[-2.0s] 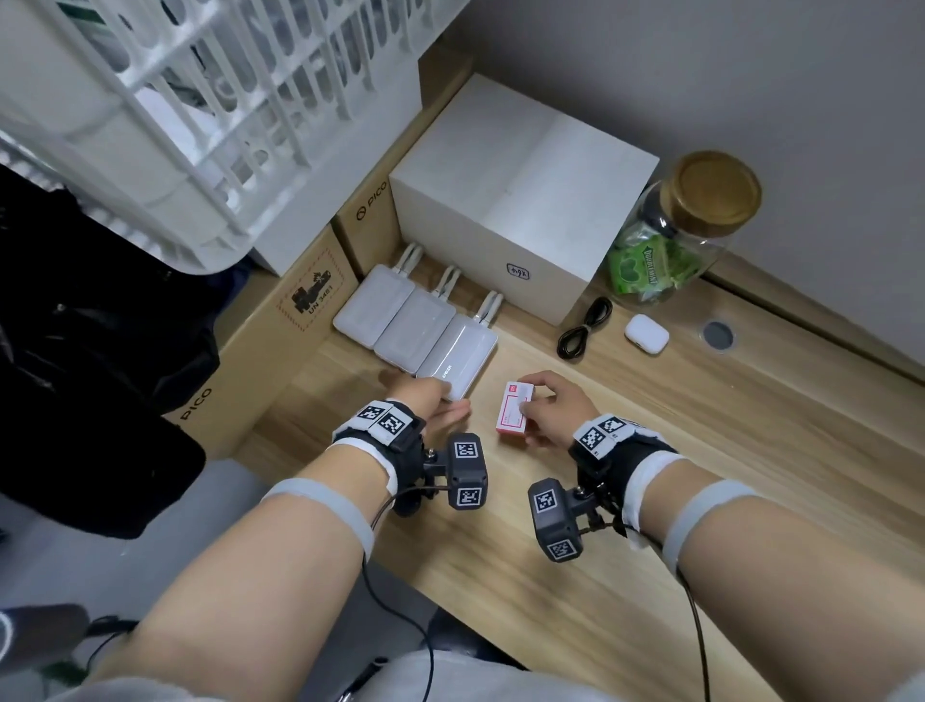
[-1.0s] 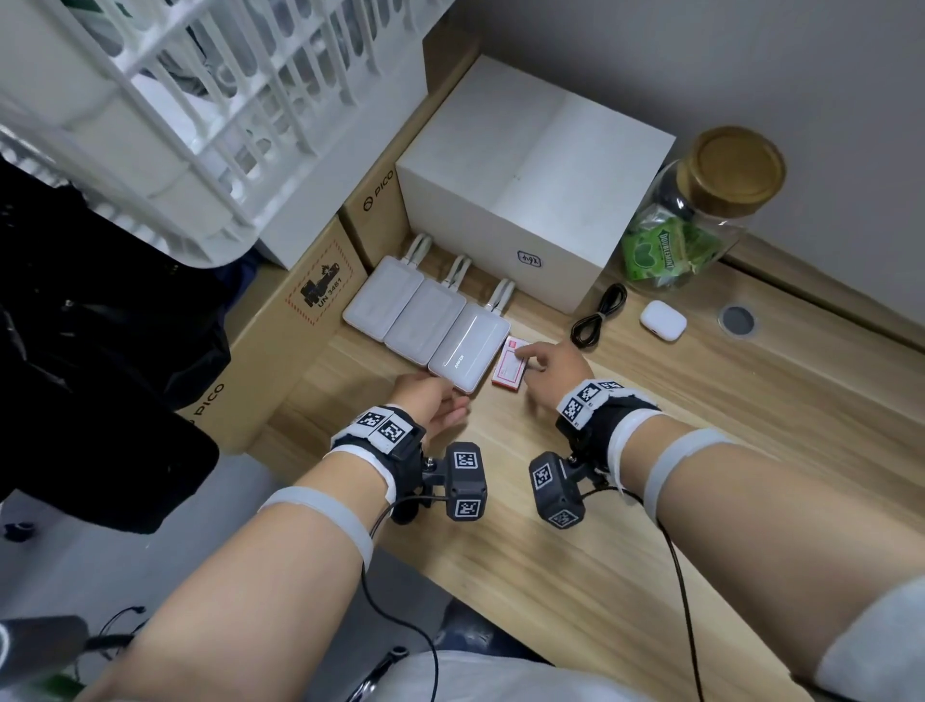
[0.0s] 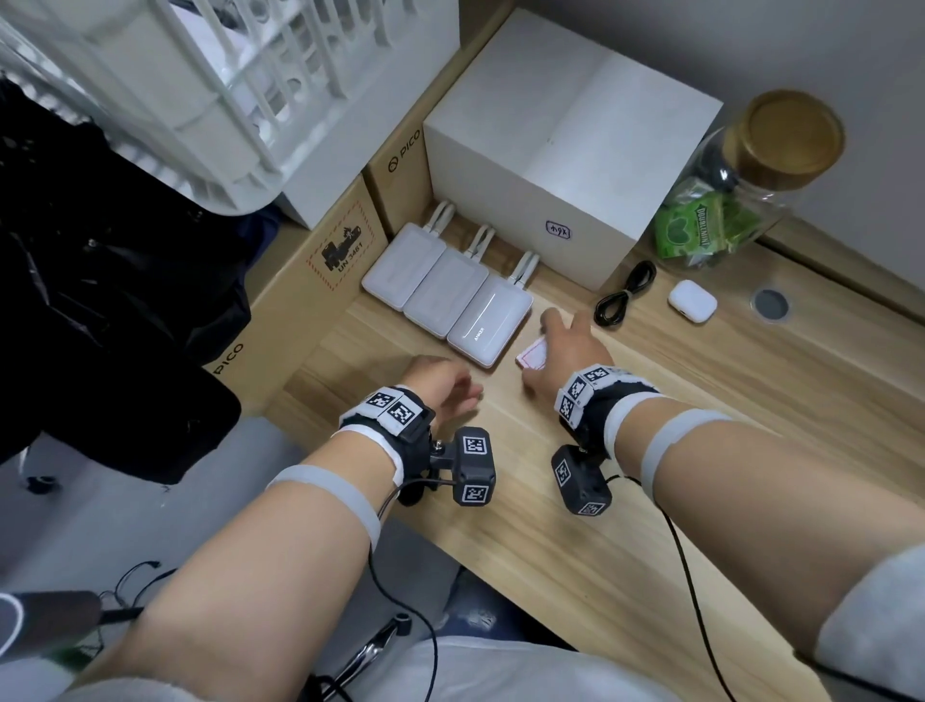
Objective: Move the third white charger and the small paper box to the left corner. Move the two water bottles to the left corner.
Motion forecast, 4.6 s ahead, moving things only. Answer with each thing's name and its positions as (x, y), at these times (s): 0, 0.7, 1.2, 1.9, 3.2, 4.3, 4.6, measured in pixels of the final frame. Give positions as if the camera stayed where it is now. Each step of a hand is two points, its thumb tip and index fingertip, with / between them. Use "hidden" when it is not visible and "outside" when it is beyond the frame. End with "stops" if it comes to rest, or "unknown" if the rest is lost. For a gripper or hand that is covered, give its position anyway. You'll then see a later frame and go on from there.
small red and white paper box: (533, 353) (437, 382) (377, 327) stops
left hand: (467, 371)/(473, 379) (418, 382)/(415, 374) (381, 355)/(357, 330) outside unknown
right hand: (526, 373)/(547, 334) (456, 394)/(450, 382) (525, 394)/(516, 388) outside unknown

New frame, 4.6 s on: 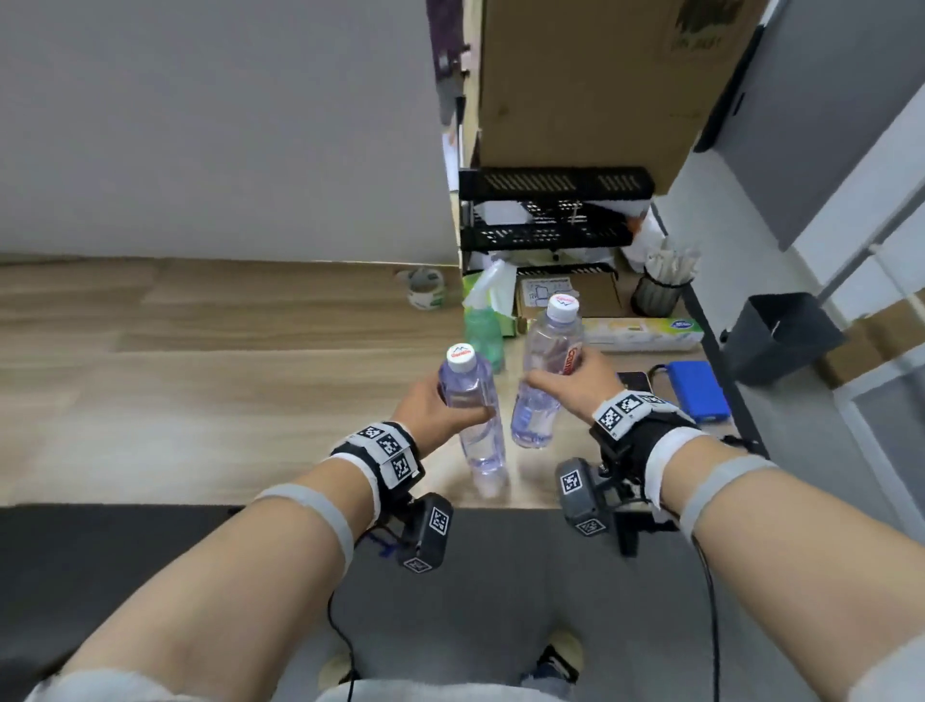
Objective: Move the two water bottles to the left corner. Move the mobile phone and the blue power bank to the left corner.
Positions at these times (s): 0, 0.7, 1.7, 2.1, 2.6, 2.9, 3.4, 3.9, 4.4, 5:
clear water bottle: (473, 410) outside outside outside outside outside outside stops
clear water bottle: (546, 372) (21, 405) outside outside outside stops
left hand: (488, 416)/(476, 386) outside outside outside outside outside outside (38, 292)/(34, 294) (254, 395)/(251, 398) (544, 404)/(545, 407)
right hand: (521, 380)/(544, 366) (7, 424)/(42, 387) outside outside outside outside outside (41, 337)/(73, 331) (258, 495)/(280, 484) (602, 491)/(624, 483)

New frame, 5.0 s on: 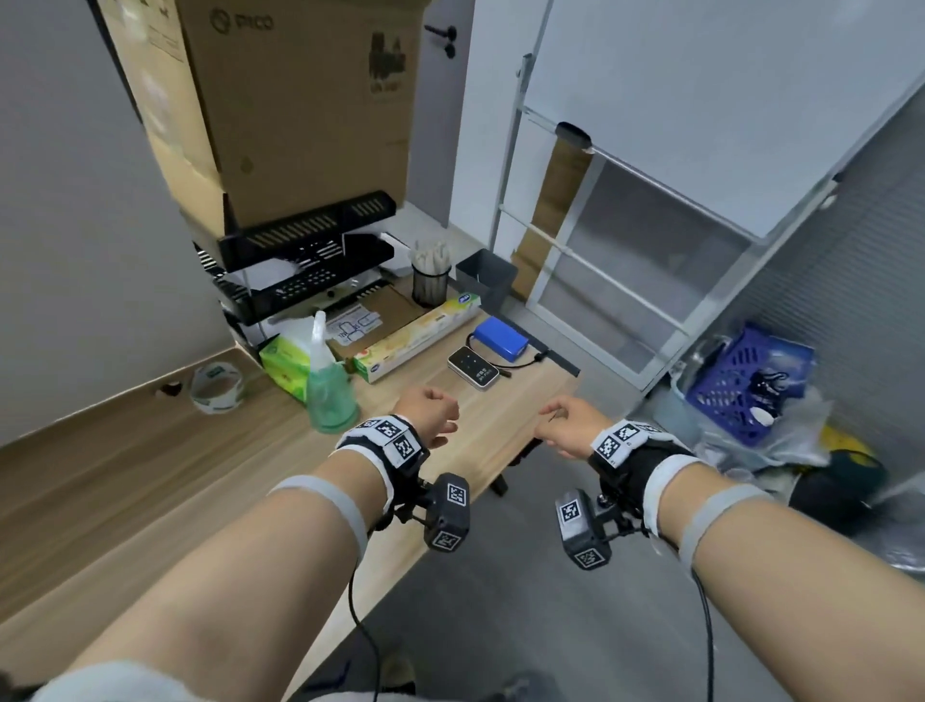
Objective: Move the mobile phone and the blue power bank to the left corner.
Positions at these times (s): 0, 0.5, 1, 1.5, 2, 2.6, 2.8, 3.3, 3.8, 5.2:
black mobile phone: (474, 366) (474, 366) (472, 366) (433, 417) outside hidden hidden hidden hidden hidden
blue power bank with cable: (500, 337) (500, 337) (497, 330) (472, 370) (225, 589) outside hidden hidden hidden hidden
left hand: (452, 405)/(457, 405) (502, 367)/(456, 349) (489, 371)/(453, 360) (448, 413)/(425, 419) outside unknown
right hand: (533, 434)/(536, 419) (533, 371)/(527, 338) (497, 372)/(497, 314) (486, 402)/(469, 347) (245, 656)/(218, 546) outside unknown

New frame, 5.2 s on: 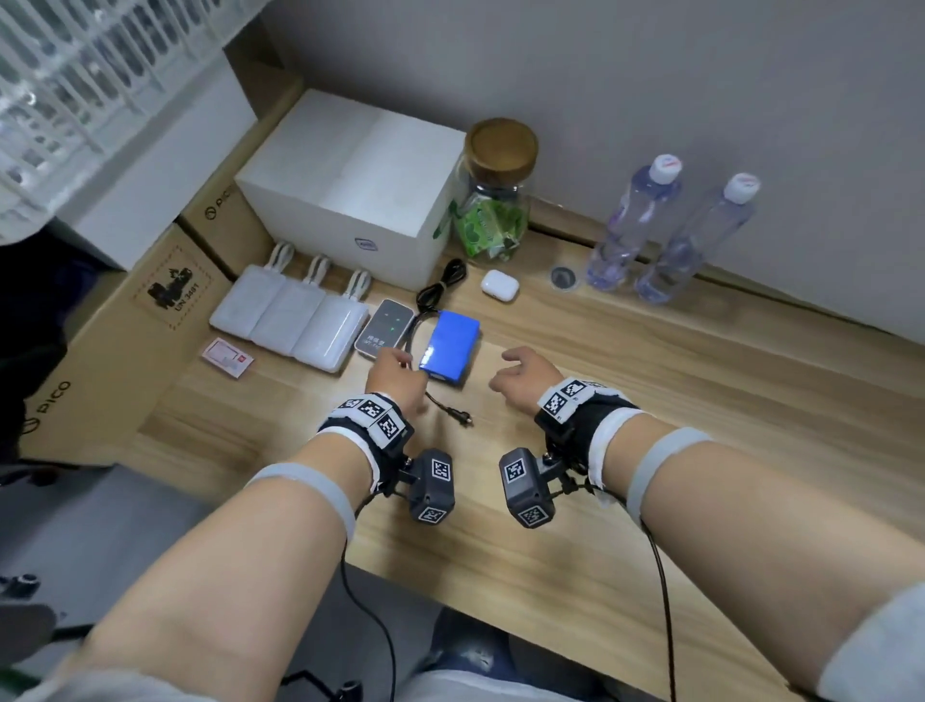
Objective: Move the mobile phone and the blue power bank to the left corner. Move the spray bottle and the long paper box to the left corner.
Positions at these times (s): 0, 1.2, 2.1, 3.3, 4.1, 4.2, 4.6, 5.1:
long yellow paper box: outside outside outside outside outside outside outside (588, 582)
left hand: (422, 374)/(412, 359) outside outside outside outside outside outside outside
right hand: (490, 380)/(503, 356) outside outside outside outside outside outside (639, 628)/(627, 553)

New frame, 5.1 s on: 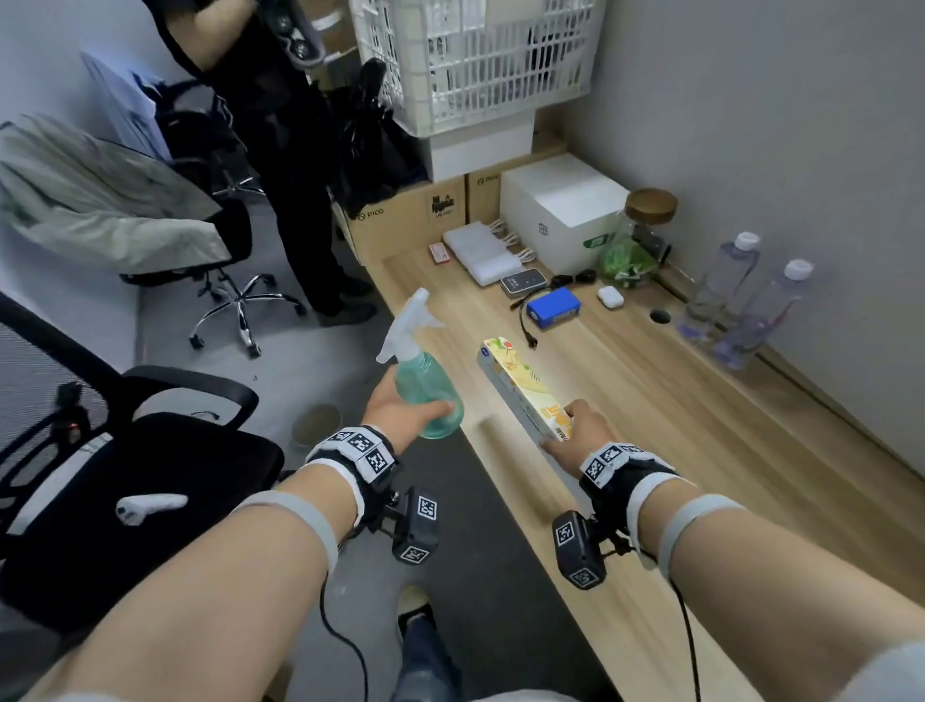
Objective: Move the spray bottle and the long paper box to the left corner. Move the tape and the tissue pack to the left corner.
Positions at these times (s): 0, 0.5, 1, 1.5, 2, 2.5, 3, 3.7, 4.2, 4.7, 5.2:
green spray bottle: (423, 382) (353, 288) (364, 273) (399, 264) (463, 239) (464, 256) (449, 253) (458, 258) stops
long yellow paper box: (532, 398) (450, 312) (428, 280) (424, 272) (423, 242) (422, 273) (426, 277) (429, 285) stops
left hand: (452, 404)/(426, 375) (382, 309)/(361, 289) (382, 296)/(365, 281) (414, 283)/(403, 269) (459, 276)/(458, 252) (431, 308)/(445, 294) (434, 309)/(437, 280) (547, 315)/(544, 320) outside unknown
right hand: (542, 439)/(566, 414) (461, 346)/(484, 327) (435, 305)/(452, 292) (429, 286)/(439, 274) (451, 247)/(468, 241) (459, 261)/(480, 258) (459, 262)/(472, 249) (618, 352)/(627, 341) outside unknown

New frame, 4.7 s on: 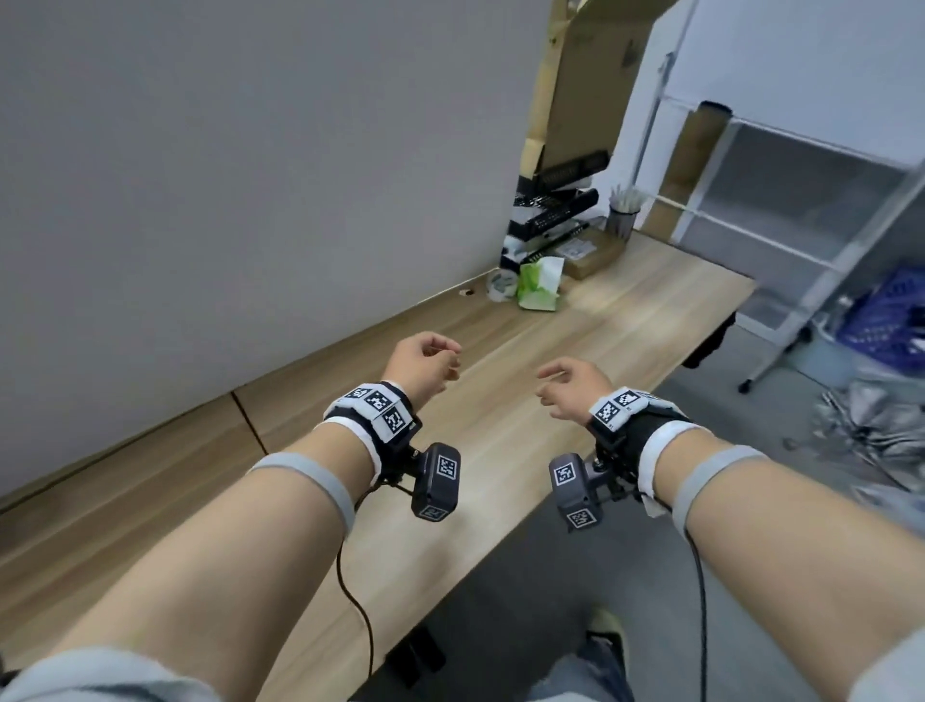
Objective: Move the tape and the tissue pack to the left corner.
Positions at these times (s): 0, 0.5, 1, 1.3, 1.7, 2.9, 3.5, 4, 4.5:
roll of clear tape: (502, 285) (502, 285) (502, 285) (502, 285) (495, 285) (397, 534) outside outside outside
green tissue pack: (541, 284) (541, 284) (541, 284) (541, 284) (534, 294) (426, 427) (183, 663) outside outside
left hand: (447, 355)/(459, 354) (584, 303)/(593, 301) (532, 284)/(535, 280) (526, 268)/(505, 272) (496, 289)/(495, 297) (403, 562)/(417, 557) outside outside outside
right hand: (539, 391)/(534, 379) (665, 316)/(655, 311) (594, 277)/(589, 271) (565, 259)/(561, 244) (548, 281)/(547, 284) (440, 393)/(441, 396) (188, 596)/(216, 607) outside/(38, 667) outside

